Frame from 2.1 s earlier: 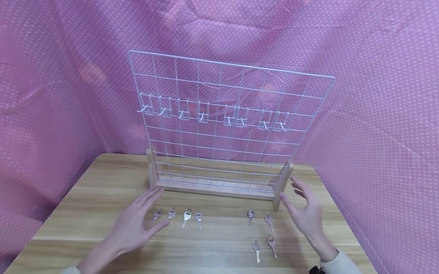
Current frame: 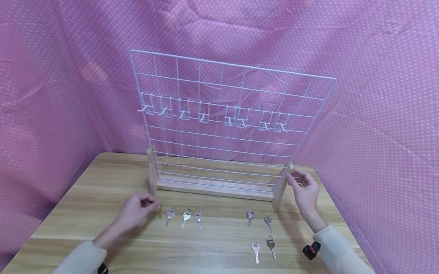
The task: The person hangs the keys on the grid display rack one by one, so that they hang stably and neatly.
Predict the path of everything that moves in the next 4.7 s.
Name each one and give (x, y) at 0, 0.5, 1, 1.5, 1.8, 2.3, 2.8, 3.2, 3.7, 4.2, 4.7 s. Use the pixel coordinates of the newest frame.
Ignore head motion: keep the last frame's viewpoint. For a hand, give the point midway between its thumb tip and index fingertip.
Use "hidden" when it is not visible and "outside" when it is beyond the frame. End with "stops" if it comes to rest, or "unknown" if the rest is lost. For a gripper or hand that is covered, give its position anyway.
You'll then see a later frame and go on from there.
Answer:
small metal key with ring: (159, 212) (158, 178) (143, 147) (137, 123) (139, 122) (144, 122) stops
left hand: (157, 204) (152, 172) (138, 138) (132, 110) (135, 110) (138, 115) (147, 159) (161, 190) (169, 207) (171, 210) (171, 212)

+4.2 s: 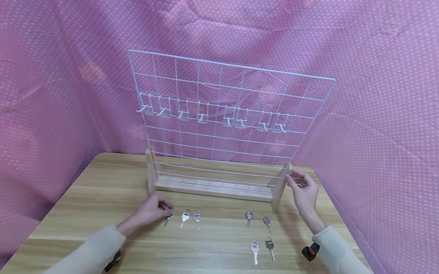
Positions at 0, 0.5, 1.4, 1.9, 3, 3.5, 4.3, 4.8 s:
small metal key with ring: (168, 218) (169, 220) (173, 217) (163, 194) (157, 124) (160, 125) stops
left hand: (170, 211) (170, 212) (167, 210) (159, 185) (152, 117) (155, 117) (174, 170) (179, 201)

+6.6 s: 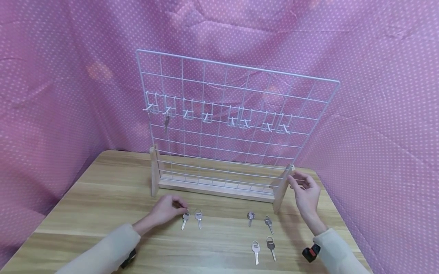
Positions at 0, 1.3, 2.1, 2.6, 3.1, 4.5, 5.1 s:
shiny silver key with ring: (185, 218) (185, 177) (175, 140) (180, 128) (182, 129) (185, 126) (185, 126)
left hand: (184, 210) (180, 170) (170, 131) (176, 121) (178, 119) (189, 201) (195, 209)

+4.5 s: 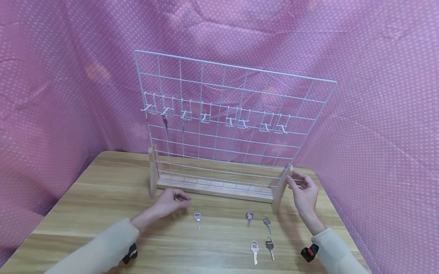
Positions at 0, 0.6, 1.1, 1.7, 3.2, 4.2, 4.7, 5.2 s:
silver key with ring: (198, 218) (198, 218) (198, 221) (197, 217) (199, 135) (203, 130) stops
left hand: (188, 201) (194, 209) (195, 213) (193, 206) (194, 125) (183, 131) (153, 150) (145, 159)

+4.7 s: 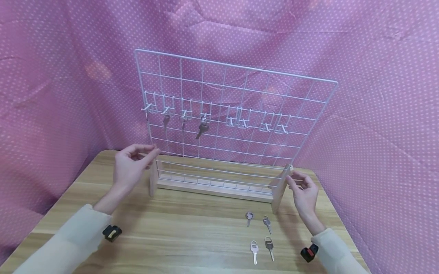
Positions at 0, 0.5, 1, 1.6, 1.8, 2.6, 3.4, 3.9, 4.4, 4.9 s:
round-headed metal key with ring: (249, 218) (249, 218) (249, 218) (249, 218) (249, 218) (249, 218) (248, 218) (249, 221) (245, 216) (240, 196)
left hand: (153, 149) (145, 159) (149, 155) stops
right hand: (287, 175) (286, 174) (286, 174) (287, 181) (280, 190) (250, 215) (247, 216) (246, 216) (244, 211) (240, 191)

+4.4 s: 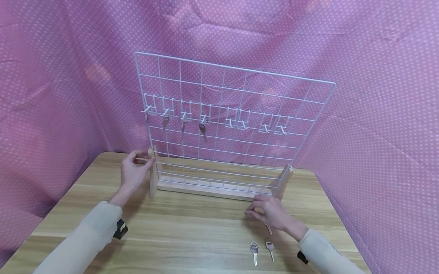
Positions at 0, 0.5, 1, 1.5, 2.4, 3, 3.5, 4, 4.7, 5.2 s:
round-headed metal key with ring: (245, 217) (239, 197) (232, 171) (227, 150) (228, 137) stops
right hand: (244, 212) (239, 192) (233, 162) (229, 140) (231, 127) (241, 149) (251, 177) (260, 203) (264, 220) (262, 221)

